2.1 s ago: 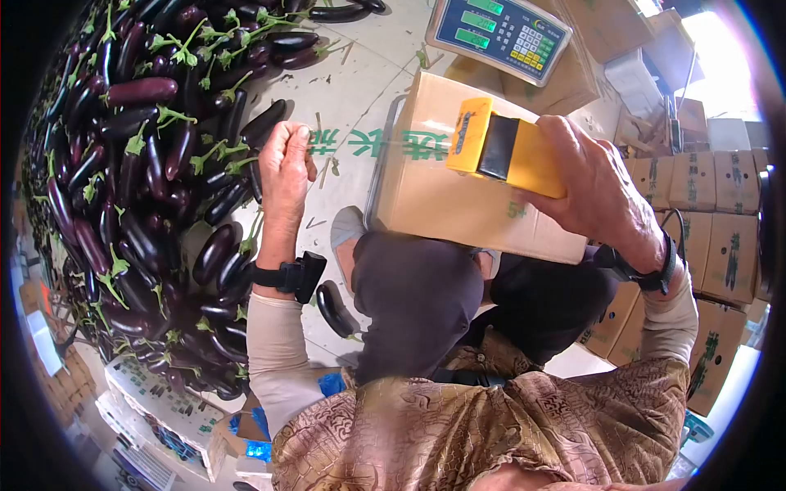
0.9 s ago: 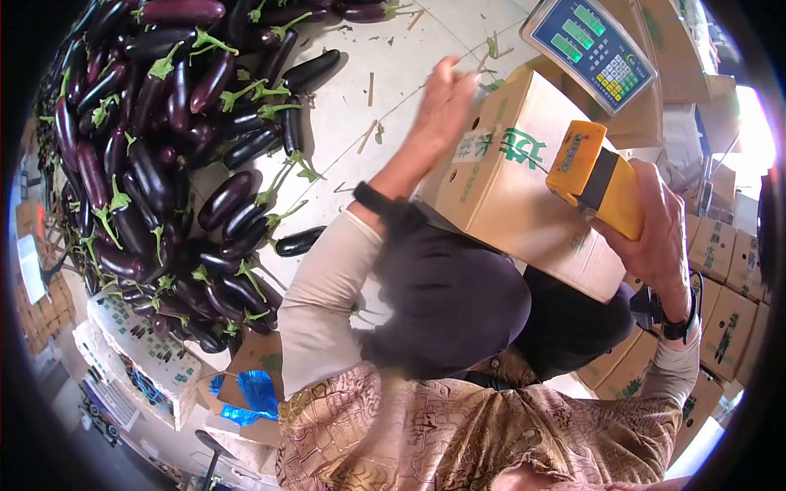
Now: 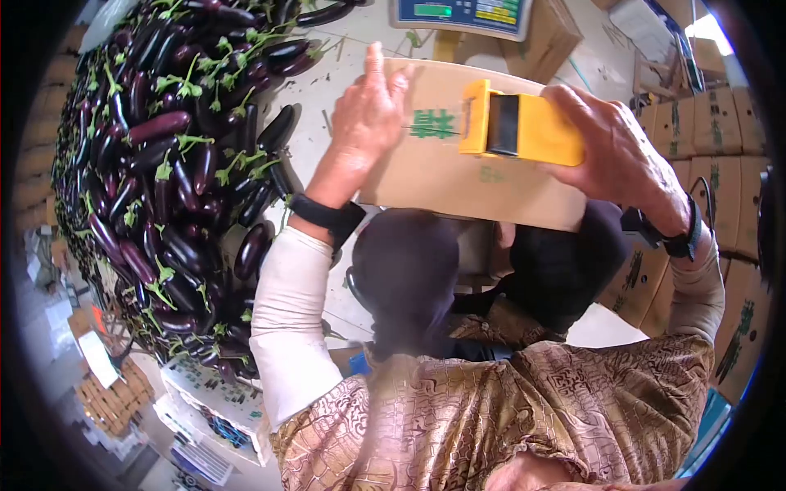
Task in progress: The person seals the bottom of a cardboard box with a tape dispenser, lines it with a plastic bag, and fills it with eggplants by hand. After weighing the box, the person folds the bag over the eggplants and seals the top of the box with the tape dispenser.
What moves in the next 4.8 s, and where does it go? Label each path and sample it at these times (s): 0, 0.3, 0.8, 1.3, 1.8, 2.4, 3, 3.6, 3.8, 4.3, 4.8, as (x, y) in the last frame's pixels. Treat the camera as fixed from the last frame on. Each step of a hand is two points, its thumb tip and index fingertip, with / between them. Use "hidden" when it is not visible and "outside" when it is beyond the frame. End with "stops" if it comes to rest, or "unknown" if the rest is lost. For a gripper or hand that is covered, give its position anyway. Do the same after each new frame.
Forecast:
yellow tape dispenser: (518, 125) (614, 168) (600, 176) (561, 177) (556, 173) (545, 180) (567, 176) stops
cardboard box with green print: (467, 147) (506, 149) (531, 147) (541, 144) (538, 150) (530, 145) (552, 151) (505, 147) (489, 141) (618, 242) (482, 173)
left hand: (406, 72)/(373, 47) (407, 71)/(375, 44) (410, 72)/(385, 42) (417, 67)/(388, 38) (420, 69)/(394, 43) (414, 70)/(387, 46) (417, 66)/(385, 52) (360, 70)/(354, 74) (327, 76)/(340, 88) (405, 91)/(388, 94) (430, 172)/(406, 155)
right hand: (551, 162)/(548, 101) (628, 201)/(640, 149) (611, 201)/(626, 161) (563, 195)/(577, 168) (588, 195)/(587, 171) (546, 192)/(552, 181) (546, 167)/(539, 183) (536, 145)/(517, 153) (534, 136)/(522, 139) (623, 231)/(611, 184) (499, 274)/(518, 245)

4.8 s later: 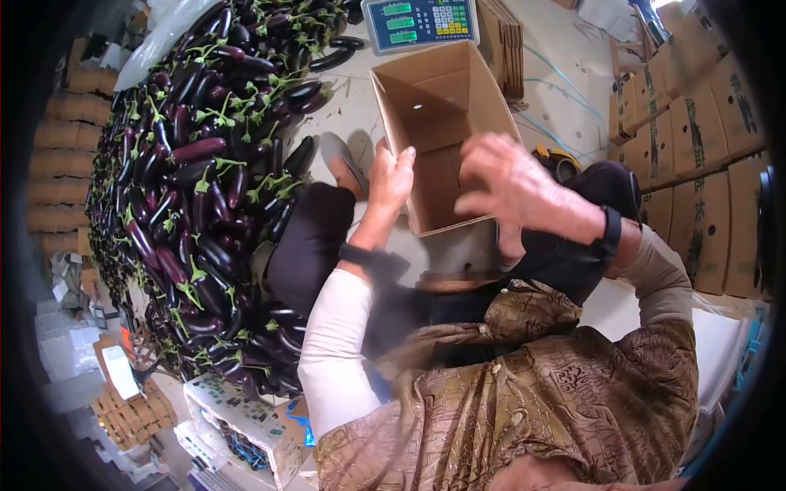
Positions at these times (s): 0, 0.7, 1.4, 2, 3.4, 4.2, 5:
cardboard box with green print: (445, 135) (458, 152) (462, 151) (447, 162) stops
blue plastic bag: hidden hidden (318, 404) (318, 404) (377, 261) (401, 63) (447, 194)
left hand: (409, 148)/(392, 142) (410, 159)/(371, 145) (423, 162)/(419, 159) (325, 301)/(322, 288) (331, 292)/(329, 285) (351, 110)/(357, 91) (438, 128)/(444, 126)
right hand: (467, 203)/(474, 172) (524, 126)/(521, 132) (495, 141)/(496, 136) (485, 148)/(479, 128) (357, 272)/(378, 278) (591, 26)/(588, 14) (472, 157)/(458, 149)

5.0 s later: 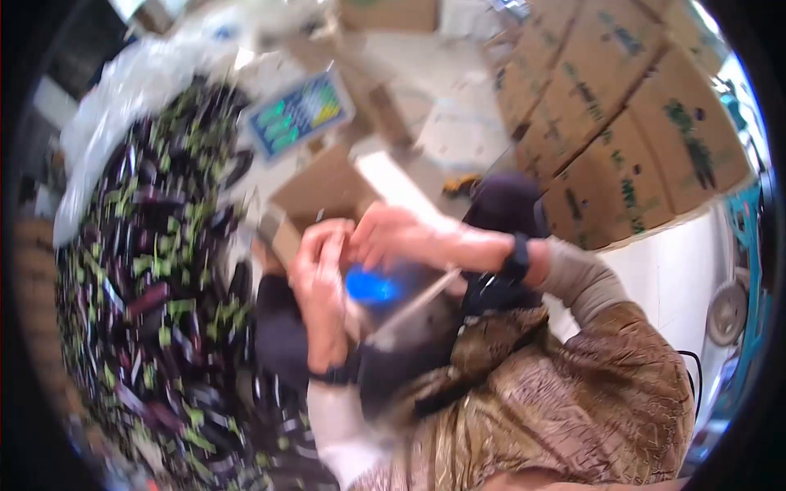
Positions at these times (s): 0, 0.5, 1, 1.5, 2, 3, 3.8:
blue plastic bag: (371, 282) (365, 298) (349, 273) (356, 255) (356, 257) (367, 235) (406, 320)
left hand: (336, 233)/(341, 228) (298, 254)/(303, 250) (296, 254)/(302, 246) (310, 276)/(309, 270) (350, 249)/(347, 244) (258, 303)/(262, 291) (250, 386)/(253, 378)
right hand: (377, 245)/(361, 243) (354, 273)/(348, 262) (345, 245)/(345, 245) (358, 215)/(357, 218) (365, 241)/(360, 235) (490, 127)/(476, 124) (571, 155)/(564, 147)

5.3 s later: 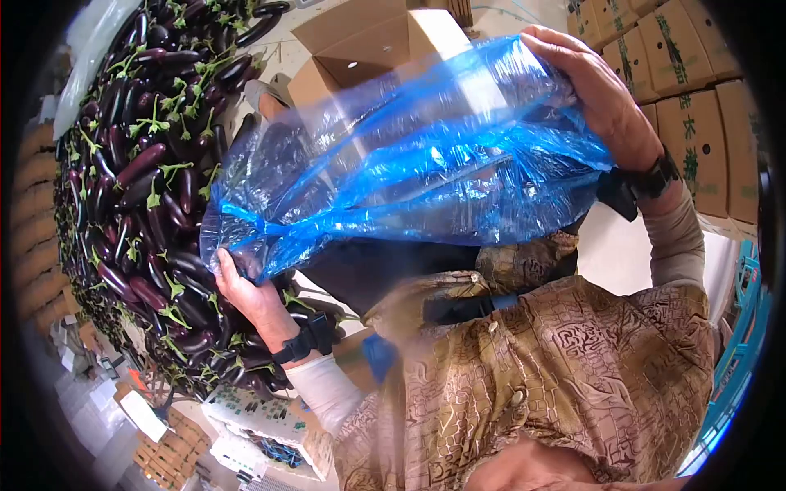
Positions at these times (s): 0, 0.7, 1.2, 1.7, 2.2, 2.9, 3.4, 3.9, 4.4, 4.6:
blue plastic bag: (411, 166) (380, 99) (362, 64) (389, 86) (401, 82) (392, 64) (385, 96) (398, 113) (411, 117) (403, 119)
left hand: (216, 252)/(221, 240) (174, 158)/(178, 155) (186, 111)/(187, 116) (251, 112)/(248, 114) (250, 185)/(251, 186) (316, 156)/(307, 105) (336, 200)/(335, 183) (409, 237)/(411, 229) (361, 242)/(348, 226) (369, 220)/(349, 196)
right hand: (535, 77)/(513, 36) outside outside (479, 17)/(486, 19) (522, 33)/(525, 29) (459, 106)/(456, 95) (523, 191)/(510, 179) (480, 201)/(479, 194) (527, 155)/(527, 143) (505, 109)/(503, 95)

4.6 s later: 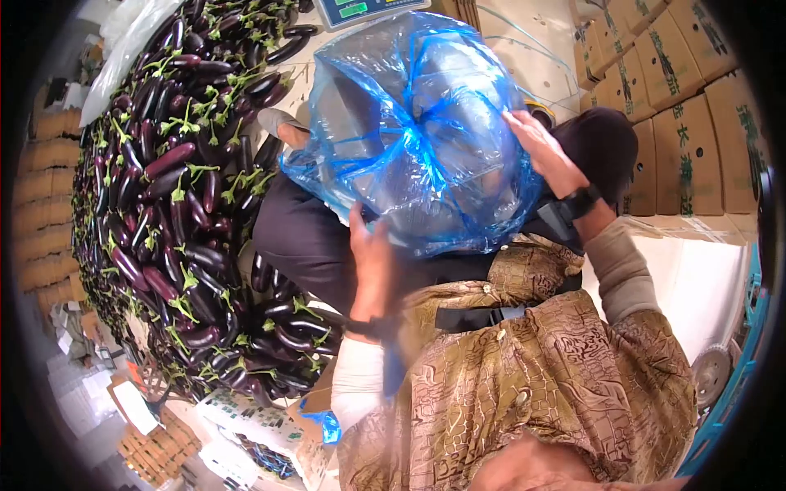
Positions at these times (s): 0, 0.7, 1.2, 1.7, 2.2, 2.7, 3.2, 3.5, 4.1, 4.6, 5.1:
cardboard box with green print: (415, 141) (422, 126) (416, 139) (417, 132) (423, 116) stops
blue plastic bag: (415, 135) (423, 126) (419, 139) (422, 132) (416, 124) (423, 120) (414, 106) (413, 111) (457, 111) (414, 113) (423, 119)
purple eggplant: hidden hidden hidden hidden hidden hidden hidden hidden hidden (324, 343) (338, 317)
left hand: (381, 223)/(363, 203) (374, 203)/(370, 195) (397, 240)/(400, 230) (379, 204)/(400, 196) (387, 229)/(396, 219) (393, 136)/(392, 135) (352, 124)/(355, 117) (398, 151)/(398, 136) (334, 338)/(328, 336) (324, 318)/(307, 326) (340, 303)/(326, 323)
right hand: (506, 128)/(506, 116) (477, 136)/(488, 115) (496, 120)/(494, 135) (490, 153)/(496, 122) (496, 131)/(500, 120) (450, 111)/(445, 107) (508, 108)/(502, 111) (437, 125)/(425, 124) (440, 120)/(436, 116) (407, 108)/(407, 103) (441, 146)/(424, 140)

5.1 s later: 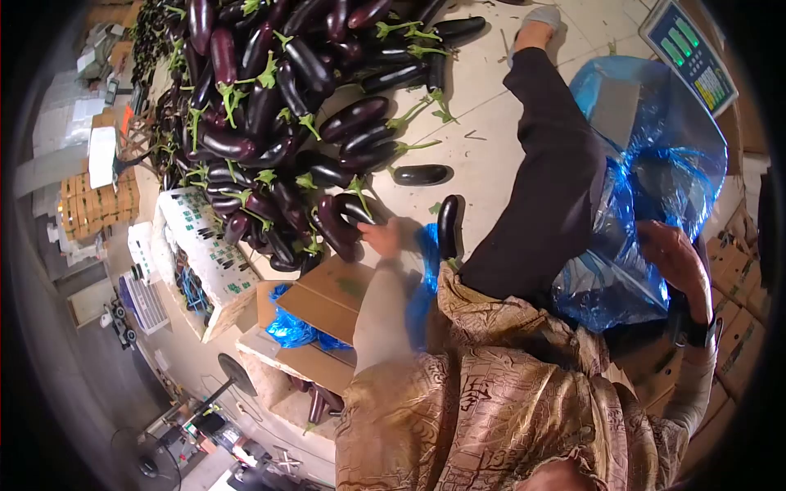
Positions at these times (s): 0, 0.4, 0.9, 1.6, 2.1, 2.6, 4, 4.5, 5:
purple eggplant: (378, 228) (393, 196) (600, 140) (706, 175) (729, 162) (670, 189) hidden hidden hidden
purple eggplant: (354, 119) (354, 119) (354, 119) (354, 119) (354, 119) (354, 119) (354, 119) (363, 120) (403, 68)
left hand: (391, 218)/(362, 224) (363, 220)/(400, 204) (586, 205)/(575, 154) (688, 176)/(670, 118) (744, 162)/(725, 99) (532, 117)/(530, 109) (420, 103)/(410, 92) (381, 113)/(380, 104) (363, 61)/(347, 39)
right hand: (648, 250)/(642, 226) (659, 230)/(653, 204) (664, 247)/(655, 177) (729, 187)/(695, 176) (730, 237)/(713, 194) (679, 190)/(662, 198) (613, 193)/(613, 179) (620, 191)/(617, 182) (616, 178)/(616, 175)

